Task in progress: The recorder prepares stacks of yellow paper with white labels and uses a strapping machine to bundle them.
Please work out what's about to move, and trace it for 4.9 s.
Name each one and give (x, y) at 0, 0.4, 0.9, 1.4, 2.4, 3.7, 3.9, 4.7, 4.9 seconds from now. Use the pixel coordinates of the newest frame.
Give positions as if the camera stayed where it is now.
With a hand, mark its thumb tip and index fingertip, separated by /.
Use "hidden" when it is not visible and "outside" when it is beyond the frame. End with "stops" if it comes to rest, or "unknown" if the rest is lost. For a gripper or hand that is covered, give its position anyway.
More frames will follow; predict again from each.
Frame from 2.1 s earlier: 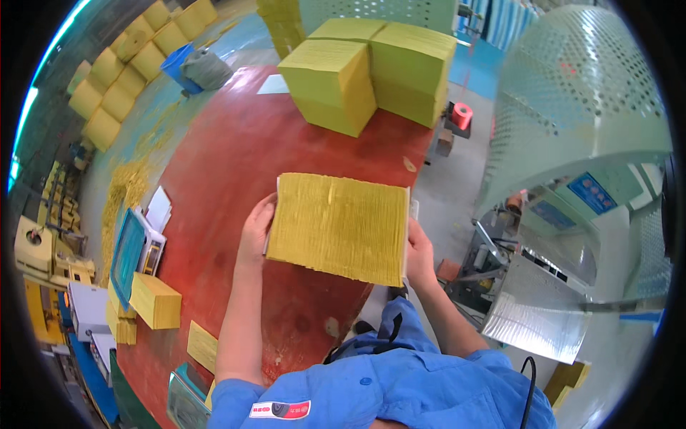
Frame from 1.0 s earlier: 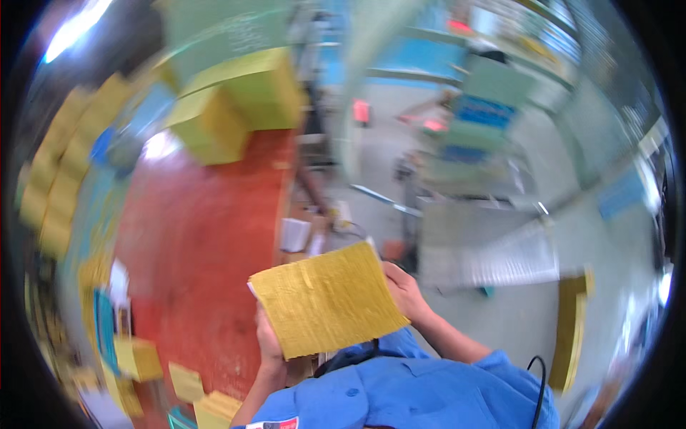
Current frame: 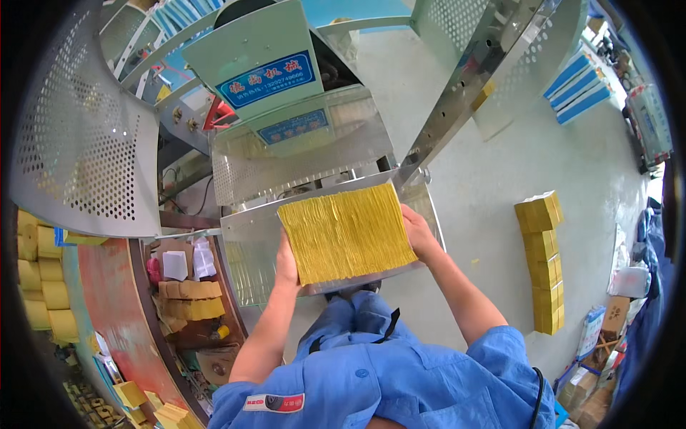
ridged yellow paper stack: (346, 233) (348, 234) (348, 235) (346, 236) (359, 201) (356, 194) (344, 217) (340, 222) (343, 201)
left hand: (282, 229)/(306, 226) (283, 230)/(299, 229) (284, 229)/(302, 228) (282, 231)/(298, 230) (340, 244)/(330, 227) (295, 229)/(304, 213) (285, 218)/(302, 222) (280, 228)/(299, 216) (286, 207)/(303, 195)
right hand: (393, 214)/(385, 209) (397, 219)/(389, 212) (403, 208)/(393, 211) (404, 213)/(394, 214) (413, 194)/(412, 190) (416, 192)/(409, 185) (399, 190)/(395, 195) (398, 207)/(386, 193) (397, 189)/(390, 175)

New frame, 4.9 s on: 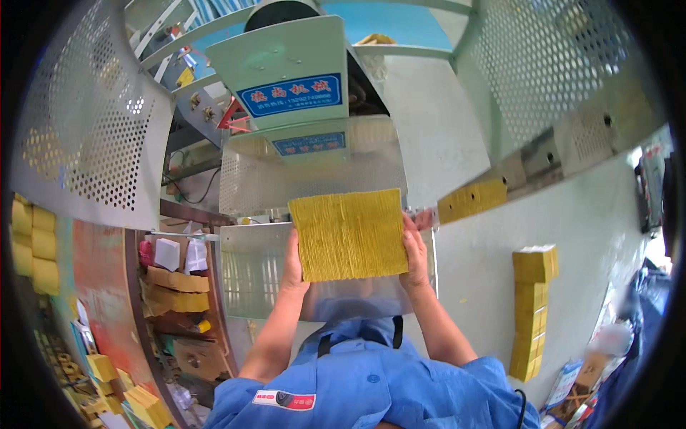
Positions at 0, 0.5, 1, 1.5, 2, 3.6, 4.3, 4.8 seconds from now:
ridged yellow paper stack: (349, 235) (348, 200) (348, 201) (346, 205) (354, 207) (330, 281) (373, 314) (504, 375)
left hand: (290, 230)/(309, 220) (297, 194)/(306, 180) (298, 200)/(302, 184) (298, 208)/(305, 198) (305, 209)/(322, 202) (270, 280)/(283, 280) (340, 283)/(353, 283) (525, 347)/(522, 348)
right hand: (405, 235)/(401, 216) (405, 199)/(397, 185) (402, 202)/(394, 186) (400, 207)/(394, 190) (406, 206)/(395, 194) (387, 267)/(383, 270) (424, 320)/(417, 311) (513, 391)/(512, 382)

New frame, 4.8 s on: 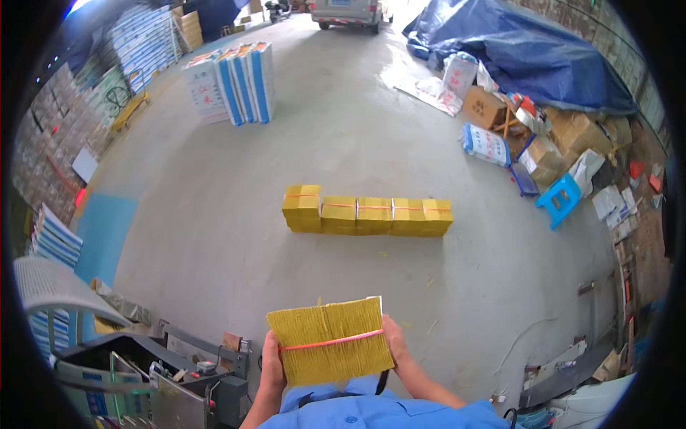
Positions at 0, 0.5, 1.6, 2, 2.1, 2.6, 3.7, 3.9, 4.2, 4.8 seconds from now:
ridged yellow paper stack: (331, 341) (357, 244) (341, 214) stops
left hand: (269, 333)/(286, 325) (323, 217)/(327, 220) (329, 208)/(318, 202) (339, 208)/(333, 204) (336, 200)/(333, 198) (230, 192)/(231, 188) outside outside outside outside
right hand: (378, 319)/(367, 315) (392, 236)/(383, 236) (363, 208)/(361, 211) (360, 200)/(359, 204) (358, 192)/(355, 195) (291, 146)/(281, 148) outside outside outside outside

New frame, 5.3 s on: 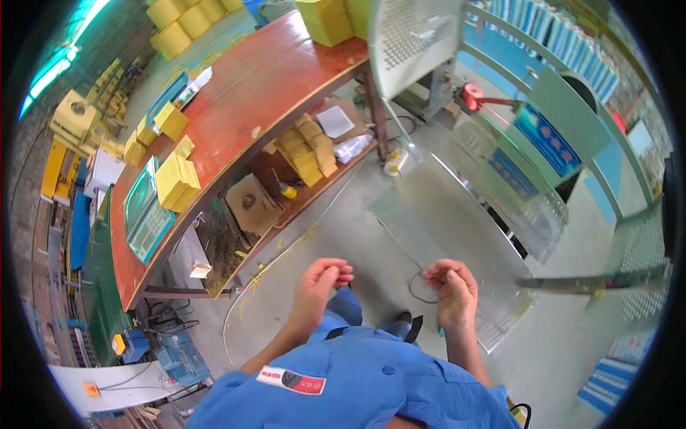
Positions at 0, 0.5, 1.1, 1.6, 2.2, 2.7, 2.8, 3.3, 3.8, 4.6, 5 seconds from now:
white paper label: hidden (333, 124) (333, 124) (334, 123) (332, 120) (330, 120) (331, 120) (330, 120) (334, 122) (330, 115) (330, 103)
white paper label: hidden hidden hidden hidden hidden hidden hidden (338, 124) (345, 127) (339, 115) (354, 124)
left hand: (337, 271)/(349, 267) (298, 169)/(303, 169) (335, 119)/(338, 120) (337, 117)/(339, 119) (336, 119)/(338, 121) (338, 120)/(339, 113) (338, 118)/(340, 116) (337, 115)/(340, 117) (338, 117)/(340, 118) (336, 125)/(337, 125) (330, 131)/(328, 116)
right hand: (449, 273)/(440, 265) (325, 163)/(320, 159) (347, 127)/(353, 118) (343, 126)/(343, 121) (351, 122)/(352, 119) (347, 124)/(349, 119) (347, 123)/(348, 119) (342, 127)/(343, 119) (355, 118)/(356, 115) (339, 124)/(342, 120) (343, 134)/(348, 128)

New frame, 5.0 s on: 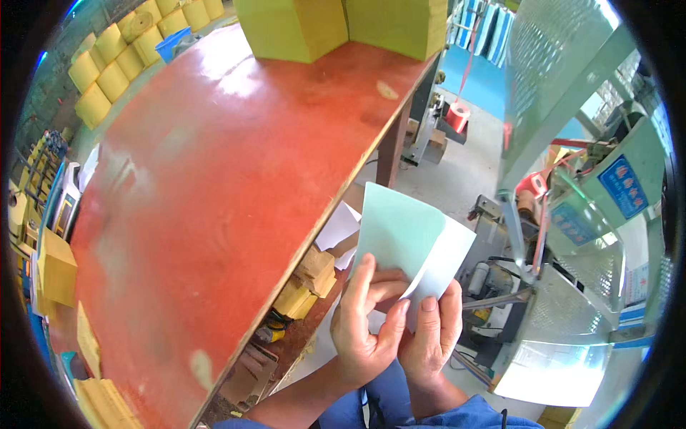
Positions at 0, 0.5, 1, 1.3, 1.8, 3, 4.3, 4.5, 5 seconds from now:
smooth yellow paper stack: (292, 28) (292, 28) (292, 28) (292, 28) (292, 28) (292, 28) (297, 28) (292, 32) (241, 193)
white paper label: (397, 236) (141, 371) outside outside outside outside (294, 2) (288, 4) (175, 86)
white paper label: (443, 263) (240, 416) (313, 63) (308, 58) (288, 53) (325, 26) (329, 62) (327, 70) (353, 267)
left hand: (399, 300)/(389, 268) outside unknown
right hand: (428, 297)/(425, 271) outside (347, 57)/(348, 45) (327, 51)/(323, 41) (307, 35)/(302, 39) (331, 18)/(323, 17) (346, 55)/(345, 40) (348, 60)/(346, 53) (371, 223)/(358, 215)

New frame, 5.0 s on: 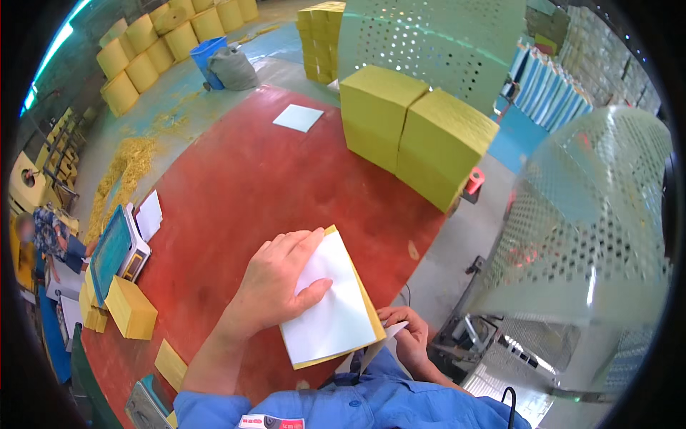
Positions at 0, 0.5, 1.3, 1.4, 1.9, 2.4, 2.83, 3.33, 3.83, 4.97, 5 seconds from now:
smooth yellow paper stack: (327, 300) (320, 328) (269, 339) (268, 339) (269, 336) (271, 338) (268, 337) (367, 398) (518, 391) (536, 383) (536, 382)
white paper label: (325, 300) (307, 377) (206, 342) (205, 339) hidden hidden hidden hidden hidden hidden hidden
white paper label: (382, 345) (376, 323) (330, 336) (330, 335) (326, 324) hidden hidden hidden hidden hidden hidden
left hand: (323, 281)/(317, 232) (305, 367)/(301, 338) (199, 349)/(213, 336) (197, 346)/(212, 335) (200, 341)/(213, 330) (203, 339)/(216, 331) (206, 331)/(227, 323) (302, 406)/(321, 391) (495, 390)/(503, 385) (528, 385)/(532, 372) (528, 384)/(531, 370)
right hand: (392, 327)/(387, 324) (368, 343)/(364, 332) (332, 343)/(323, 320) (331, 341)/(328, 314) (331, 341)/(325, 327) (326, 338)/(323, 325) (317, 344)/(314, 326) (437, 406)/(426, 386) (542, 411)/(548, 400) (569, 410)/(585, 395) (566, 405)/(584, 388)

